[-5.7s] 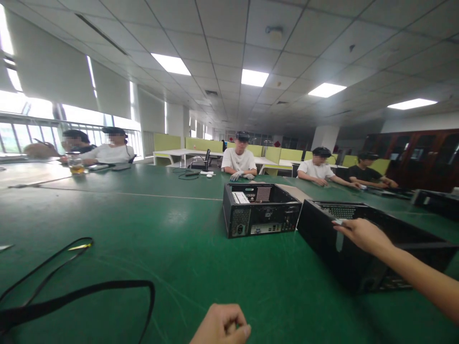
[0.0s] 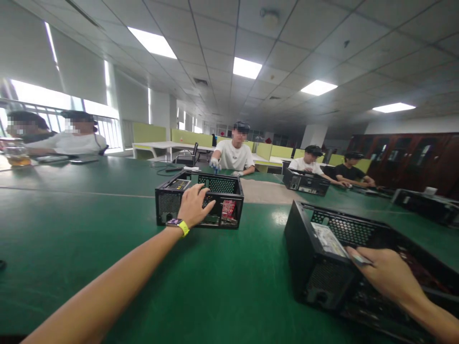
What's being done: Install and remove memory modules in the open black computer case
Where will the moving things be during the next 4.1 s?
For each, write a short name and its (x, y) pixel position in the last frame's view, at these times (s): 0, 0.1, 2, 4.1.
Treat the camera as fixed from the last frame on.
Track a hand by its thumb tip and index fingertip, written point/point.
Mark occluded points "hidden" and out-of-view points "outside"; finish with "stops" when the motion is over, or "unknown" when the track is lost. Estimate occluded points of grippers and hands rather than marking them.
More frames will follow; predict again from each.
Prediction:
open black computer case with red card: (200, 200) (199, 199) (202, 172) (202, 172)
open black computer case with mesh panel: hidden (374, 280) (274, 291) (236, 177)
thin silver metal strip: hidden (357, 266) (252, 311) outside
left hand: (213, 201)/(209, 190) (222, 200)/(219, 189) (272, 276)/(267, 270) outside

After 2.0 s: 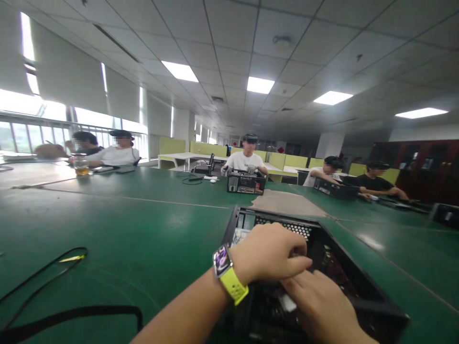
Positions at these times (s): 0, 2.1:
open black computer case with mesh panel: (312, 277) (268, 186)
thin silver metal strip: (288, 302) outside
left hand: (310, 264)/(303, 261) outside

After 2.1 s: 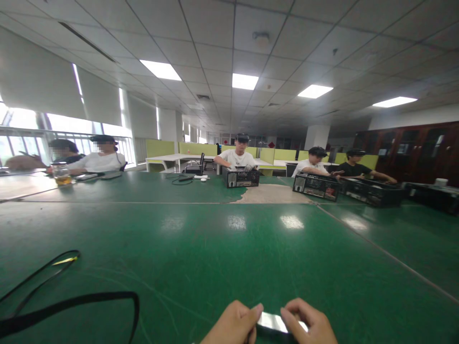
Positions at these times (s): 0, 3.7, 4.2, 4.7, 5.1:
thin silver metal strip: (277, 323) (266, 324) (265, 324) (267, 305) (274, 315)
left hand: (262, 301)/outside (262, 328)/(249, 339) (267, 323)/(251, 343) (258, 306)/(247, 316) (264, 320)/(256, 329)

